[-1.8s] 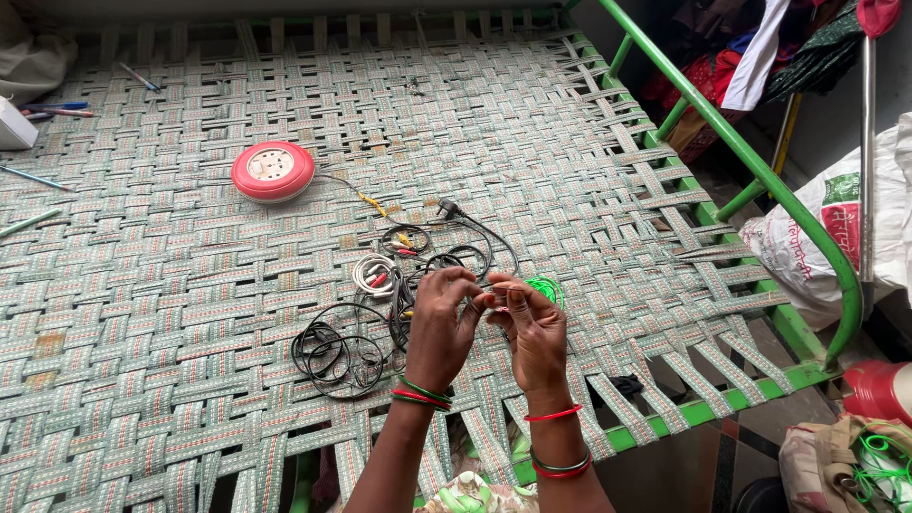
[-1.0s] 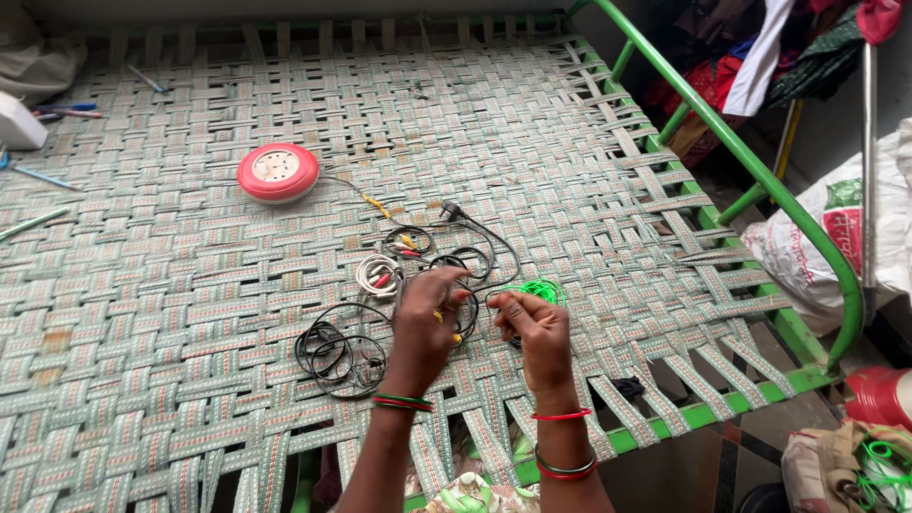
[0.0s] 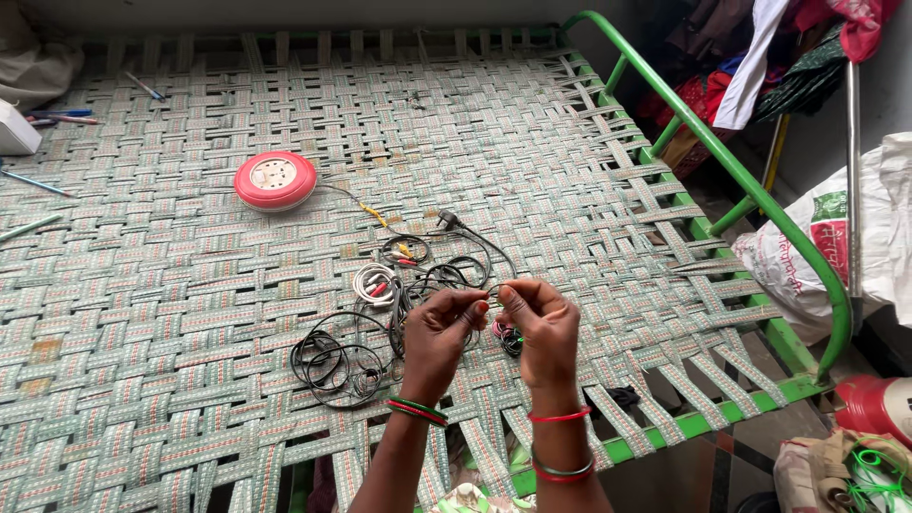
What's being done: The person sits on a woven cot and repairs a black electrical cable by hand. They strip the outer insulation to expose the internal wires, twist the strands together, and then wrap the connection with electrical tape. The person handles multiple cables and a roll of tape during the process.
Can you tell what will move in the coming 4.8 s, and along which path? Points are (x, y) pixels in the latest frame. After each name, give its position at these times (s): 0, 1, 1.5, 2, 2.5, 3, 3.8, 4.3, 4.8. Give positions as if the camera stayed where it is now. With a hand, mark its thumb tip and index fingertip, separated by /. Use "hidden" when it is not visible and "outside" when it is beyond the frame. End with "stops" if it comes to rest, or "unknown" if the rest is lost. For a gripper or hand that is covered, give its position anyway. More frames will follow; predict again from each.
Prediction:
thin black wire: (492, 296) (483, 303) (471, 303) (493, 277) (484, 292) (466, 302) (458, 306) (464, 306) (457, 303)
left hand: (483, 306)/(486, 295) (476, 312)/(482, 304) (464, 312)/(462, 298) (479, 289)/(483, 280) (477, 303)/(481, 292) (455, 306)/(462, 301) (447, 309)/(448, 299) (449, 323)/(457, 304) (449, 309)/(450, 304)
right hand: (506, 292)/(505, 287) (501, 300)/(498, 291) (478, 312)/(474, 295) (507, 275)/(505, 267) (501, 295)/(503, 293) (478, 310)/(474, 295) (467, 307)/(468, 309) (467, 314)/(469, 306) (471, 312)/(463, 299)

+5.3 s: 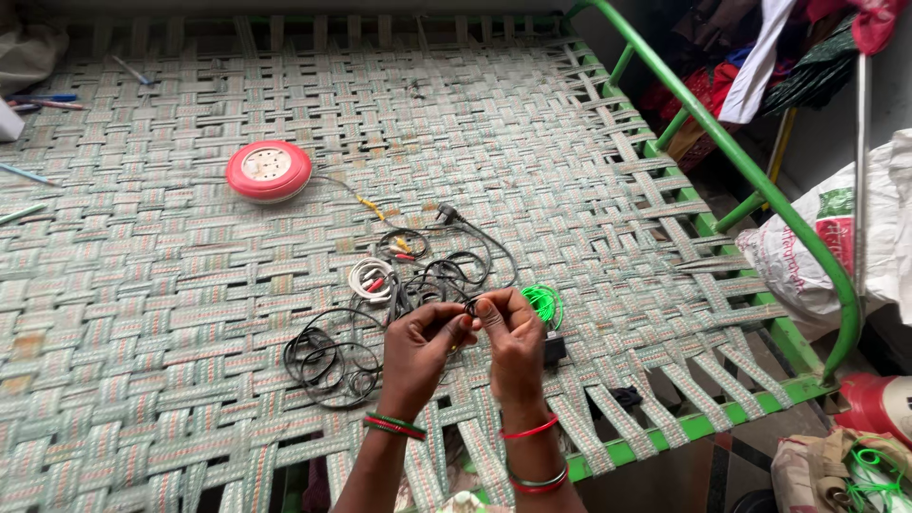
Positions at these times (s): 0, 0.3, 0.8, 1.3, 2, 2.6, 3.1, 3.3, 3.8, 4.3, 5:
right hand: (482, 301)/(482, 304) (488, 302)/(486, 306) (477, 313)/(477, 308) (486, 304)/(486, 299) (478, 306)/(479, 304) (470, 323)/(466, 313) (485, 304)/(482, 305) (493, 301)/(486, 298) (477, 319)/(474, 310) (479, 327)/(476, 322) (500, 301)/(494, 300)

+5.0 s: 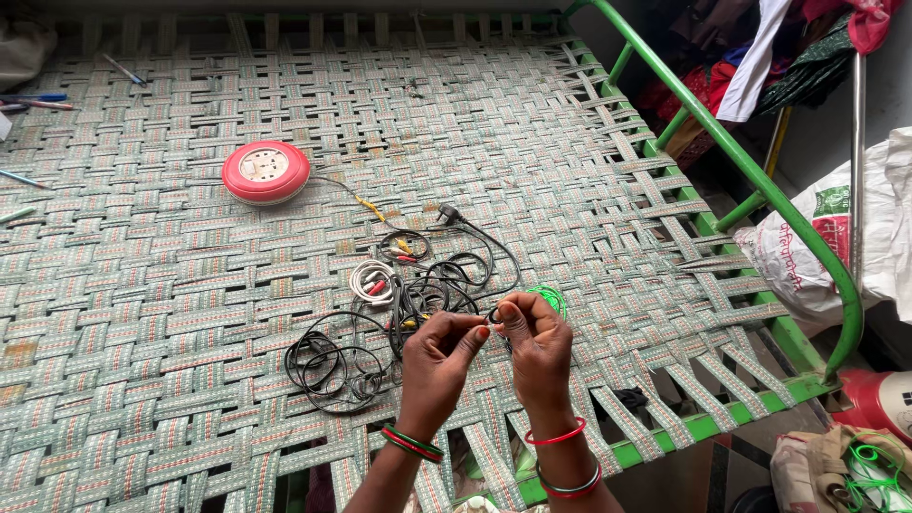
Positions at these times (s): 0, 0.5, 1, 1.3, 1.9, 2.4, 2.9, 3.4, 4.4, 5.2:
thin black wire: (494, 318) (485, 318) (482, 322) (487, 316) (488, 320) (484, 326) (485, 321) (473, 329) (480, 326) (478, 323)
left hand: (485, 329)/(484, 324) (476, 325)/(476, 314) (467, 332)/(477, 313) (478, 328)/(480, 313) (482, 328)/(482, 310) (476, 330)/(477, 317) (475, 323)/(482, 316) (465, 333)/(468, 319) (472, 327)/(476, 317) (470, 327)/(475, 316)
right hand: (505, 306)/(499, 304) (500, 316)/(495, 311) (489, 323)/(492, 318) (497, 311)/(495, 312) (504, 319)/(499, 317) (490, 324)/(489, 317) (500, 320)/(497, 318) (479, 334)/(480, 323) (485, 324)/(486, 316) (488, 325)/(484, 316)

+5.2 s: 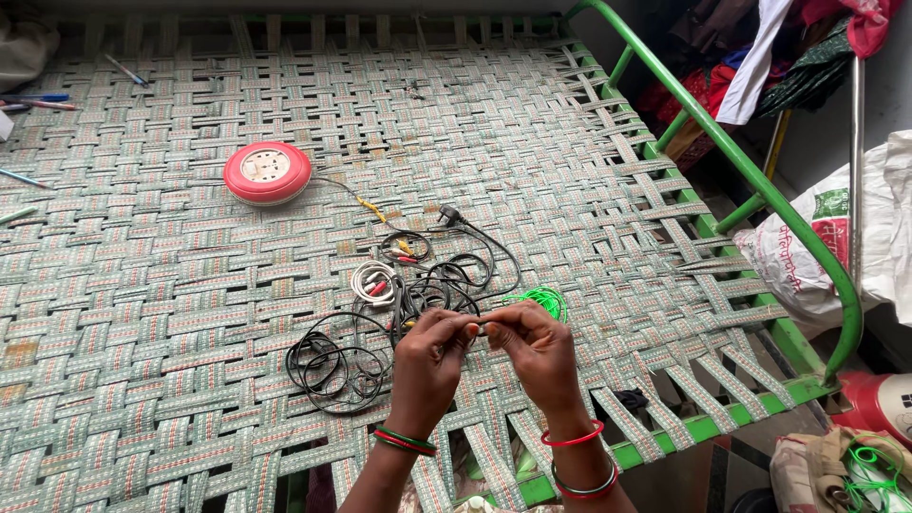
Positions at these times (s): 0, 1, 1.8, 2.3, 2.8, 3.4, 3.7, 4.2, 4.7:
thin black wire: (480, 326) (491, 322) (494, 331) (489, 340) (500, 334) (499, 330) (494, 336) (509, 328) (494, 337)
left hand: (472, 330)/(477, 319) (482, 333)/(484, 317) (486, 331)/(490, 323) (485, 335)/(482, 328) (481, 328)/(488, 328) (490, 334)/(488, 321) (490, 339)/(492, 325) (499, 338)/(502, 319) (490, 342)/(492, 326)
right hand: (490, 328)/(486, 319) (511, 326)/(509, 321) (509, 323)/(505, 321) (496, 341)/(490, 327) (515, 326)/(512, 322) (512, 329)/(506, 319) (502, 336)/(499, 323) (523, 319)/(519, 314) (505, 343)/(499, 328)

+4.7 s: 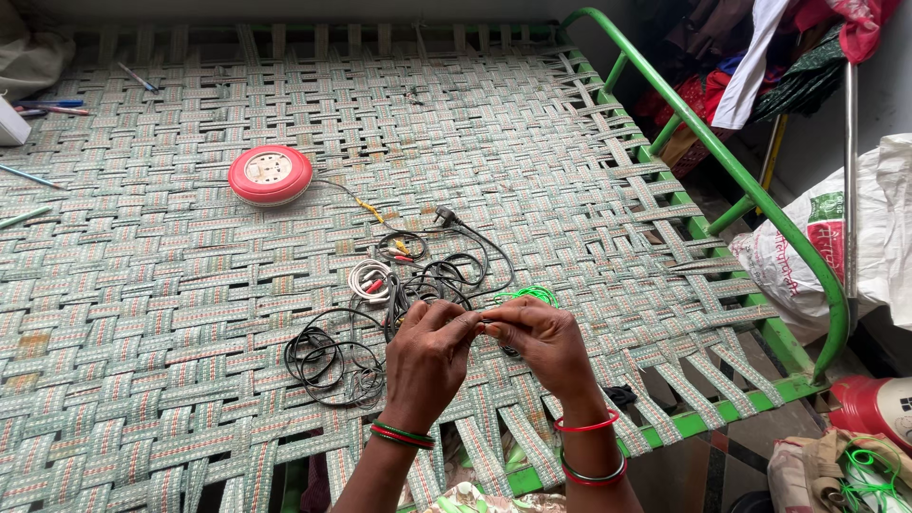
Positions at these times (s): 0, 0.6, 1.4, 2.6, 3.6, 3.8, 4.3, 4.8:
right hand: (491, 331)/(485, 317) (506, 318)/(502, 310) (502, 315)/(498, 309) (499, 321)/(495, 310) (509, 312)/(502, 306) (499, 319)/(491, 314) (496, 316)/(494, 310) (487, 330)/(479, 316)

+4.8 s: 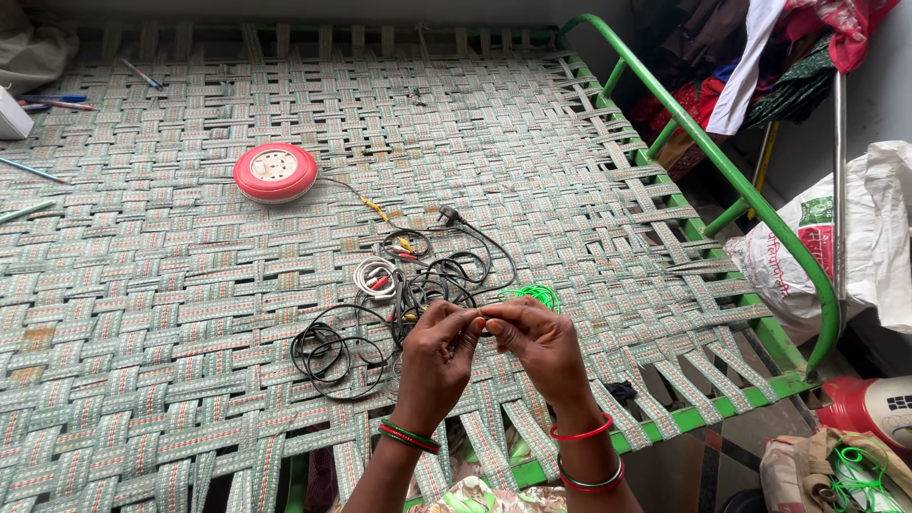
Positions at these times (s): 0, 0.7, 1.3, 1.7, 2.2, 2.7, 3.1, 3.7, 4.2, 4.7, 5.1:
right hand: (493, 325)/(486, 312) (501, 320)/(495, 312) (509, 308)/(505, 304) (491, 322)/(485, 307) (512, 313)/(505, 307) (499, 322)/(490, 312) (515, 308)/(508, 306) (504, 309)/(499, 303) (499, 320)/(491, 304) (505, 314)/(498, 310) (498, 317)/(491, 307)

